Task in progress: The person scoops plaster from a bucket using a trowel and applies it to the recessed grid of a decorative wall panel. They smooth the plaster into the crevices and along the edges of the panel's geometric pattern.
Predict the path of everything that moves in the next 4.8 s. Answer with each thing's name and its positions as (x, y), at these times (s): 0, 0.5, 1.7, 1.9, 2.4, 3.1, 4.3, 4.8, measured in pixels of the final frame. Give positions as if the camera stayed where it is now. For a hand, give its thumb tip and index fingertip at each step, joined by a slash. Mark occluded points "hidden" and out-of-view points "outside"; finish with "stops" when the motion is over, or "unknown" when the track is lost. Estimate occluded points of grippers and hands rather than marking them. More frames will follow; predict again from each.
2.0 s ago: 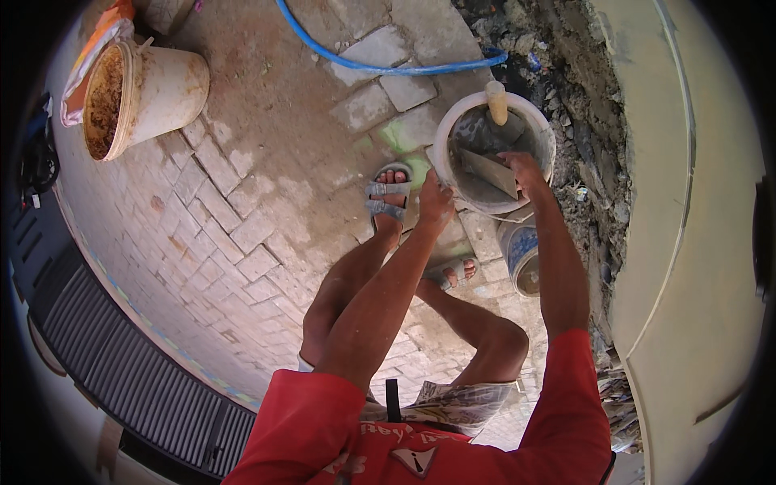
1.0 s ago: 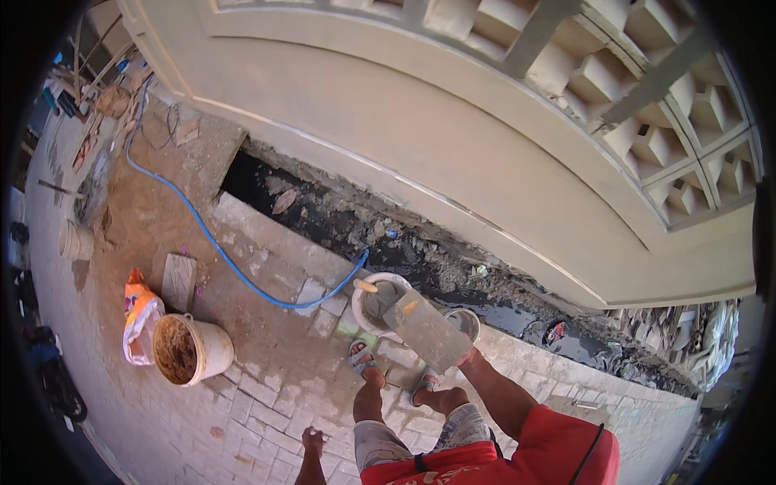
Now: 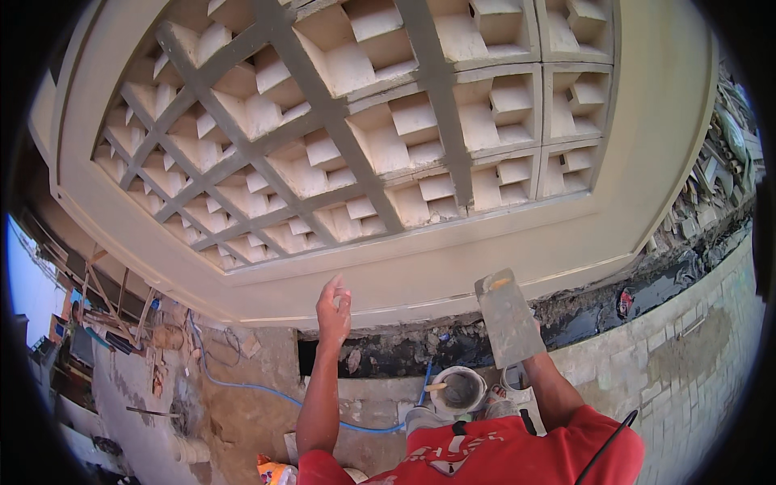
rectangular plastering trowel: (508, 319) (496, 298) (452, 227) (449, 227) (466, 236) (451, 232) (448, 226) (440, 231)
left hand: (350, 297)/(341, 282) (360, 92)/(336, 53) (369, 75)/(341, 42) (384, 89)/(353, 44) (376, 82)/(345, 43) (383, 90)/(352, 44) (383, 91)/(356, 44) unknown
right hand: (517, 315)/(508, 310) (508, 299)/(501, 282) (454, 225)/(471, 216) (452, 226)/(467, 216) (468, 234)/(478, 220) (455, 232)/(465, 217) (453, 225)/(467, 214) (447, 228)/(459, 214)

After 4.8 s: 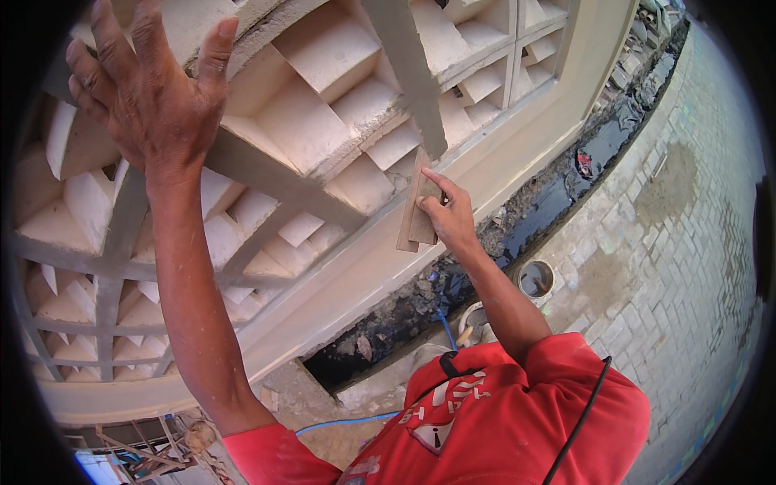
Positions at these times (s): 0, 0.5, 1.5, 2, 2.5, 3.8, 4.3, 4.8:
rectangular plastering trowel: (417, 201) (483, 183) (481, 164) (473, 200) (440, 188) (426, 188) (408, 204) (422, 197)
right hand: (427, 194)/(428, 166) (490, 182)/(475, 158) (494, 157)/(466, 134) (488, 193)/(476, 169) (452, 186)/(455, 165) (435, 188)/(439, 167) (418, 198)/(423, 176) (428, 195)/(433, 172)

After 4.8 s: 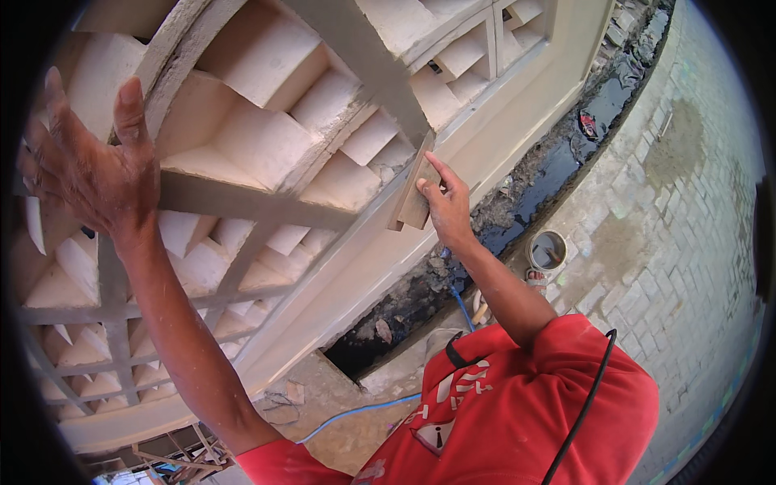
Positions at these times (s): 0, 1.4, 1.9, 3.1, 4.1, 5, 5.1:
rectangular plastering trowel: (412, 184) (392, 171) (382, 191) (464, 159) (466, 134) (384, 167) (378, 162)
right hand: (418, 183)/(422, 156) (399, 169)/(405, 137) (397, 183)/(396, 147) (474, 151)/(452, 138) (475, 125)/(449, 107) (390, 170)/(404, 132) (386, 165)/(402, 128)

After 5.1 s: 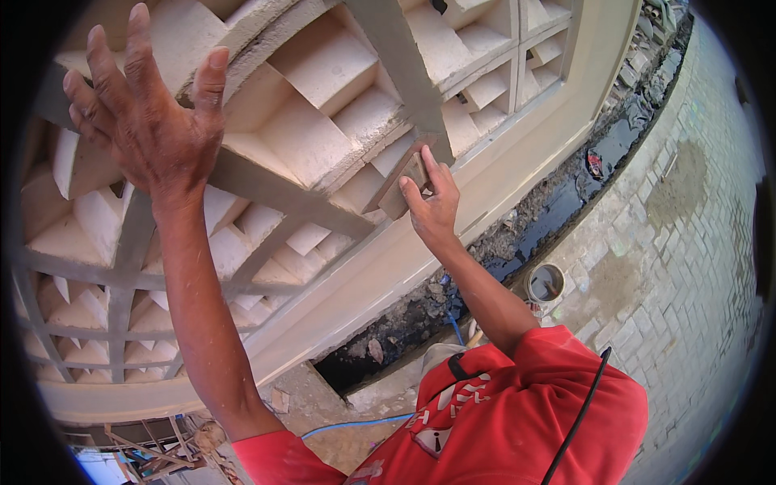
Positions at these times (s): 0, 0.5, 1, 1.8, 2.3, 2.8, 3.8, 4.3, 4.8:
rectangular plastering trowel: (399, 179) (416, 179) (399, 187) (394, 197) (410, 180) (401, 155) (415, 168) (398, 155) (402, 205)
right hand: (406, 183)/(423, 150) (422, 182)/(434, 152) (411, 185)/(422, 156) (410, 188)/(421, 160) (419, 177)/(429, 151) (416, 157)/(427, 131) (424, 164)/(432, 139) (417, 157)/(427, 127) (419, 193)/(423, 163)

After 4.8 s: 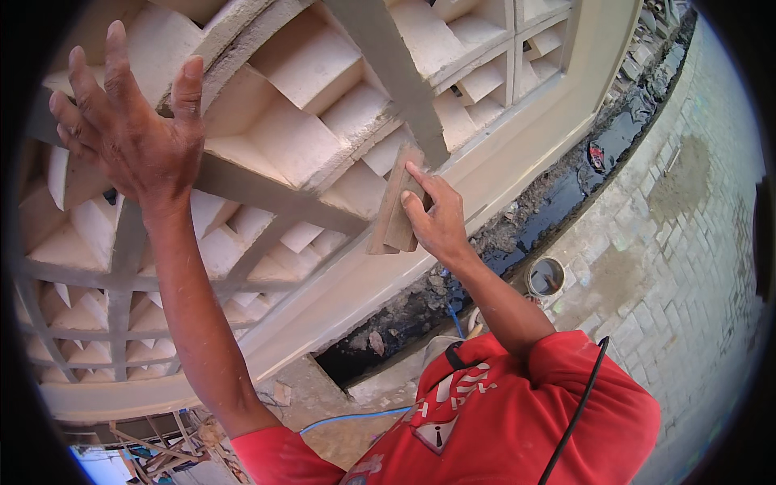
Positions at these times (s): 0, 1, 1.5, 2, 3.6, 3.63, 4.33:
rectangular plastering trowel: (396, 201) (410, 168) (490, 174) (460, 177) (478, 195) (477, 194) (418, 177)
left hand: (212, 63)/(135, 18) (213, 62)/(137, 17) (199, 64)/(128, 25) (186, 73)/(108, 46) (196, 64)/(125, 25) (196, 65)/(125, 26) (201, 64)/(130, 20)
right hand: (413, 189)/(418, 159) (419, 174)/(427, 145) (501, 161)/(483, 147) (468, 164)/(451, 157) (494, 184)/(475, 170) (493, 185)/(475, 170) (429, 174)/(440, 152)

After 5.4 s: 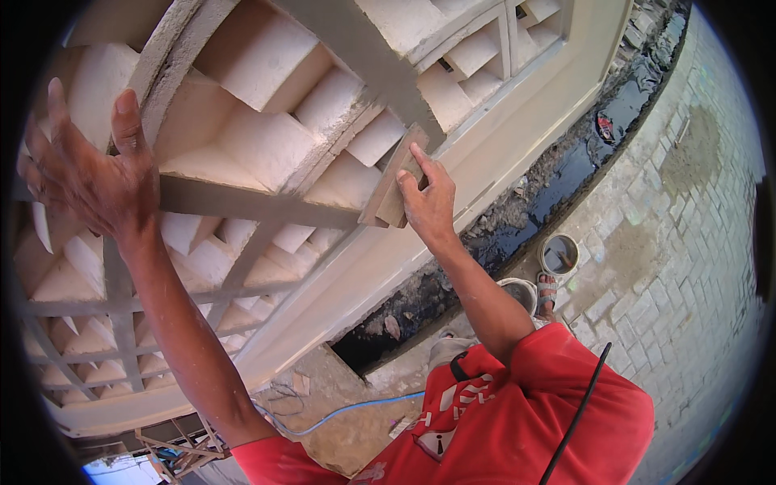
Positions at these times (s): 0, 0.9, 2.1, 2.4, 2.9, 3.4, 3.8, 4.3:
rectangular plastering trowel: (393, 179) (395, 192) (398, 145) (459, 186) (487, 151) (467, 174) (456, 172) (448, 164)
left hand: (139, 92)/(65, 72) (141, 95)/(67, 74) (143, 95)/(74, 73) (142, 93)/(72, 69) (129, 107)/(61, 93) (119, 119)/(53, 112) stops
right hand: (405, 176)/(414, 148) (408, 178)/(416, 149) (403, 148)/(412, 113) (470, 170)/(460, 144) (498, 141)/(479, 129) (476, 170)/(463, 160) (469, 166)/(448, 156) (460, 159)/(432, 149)

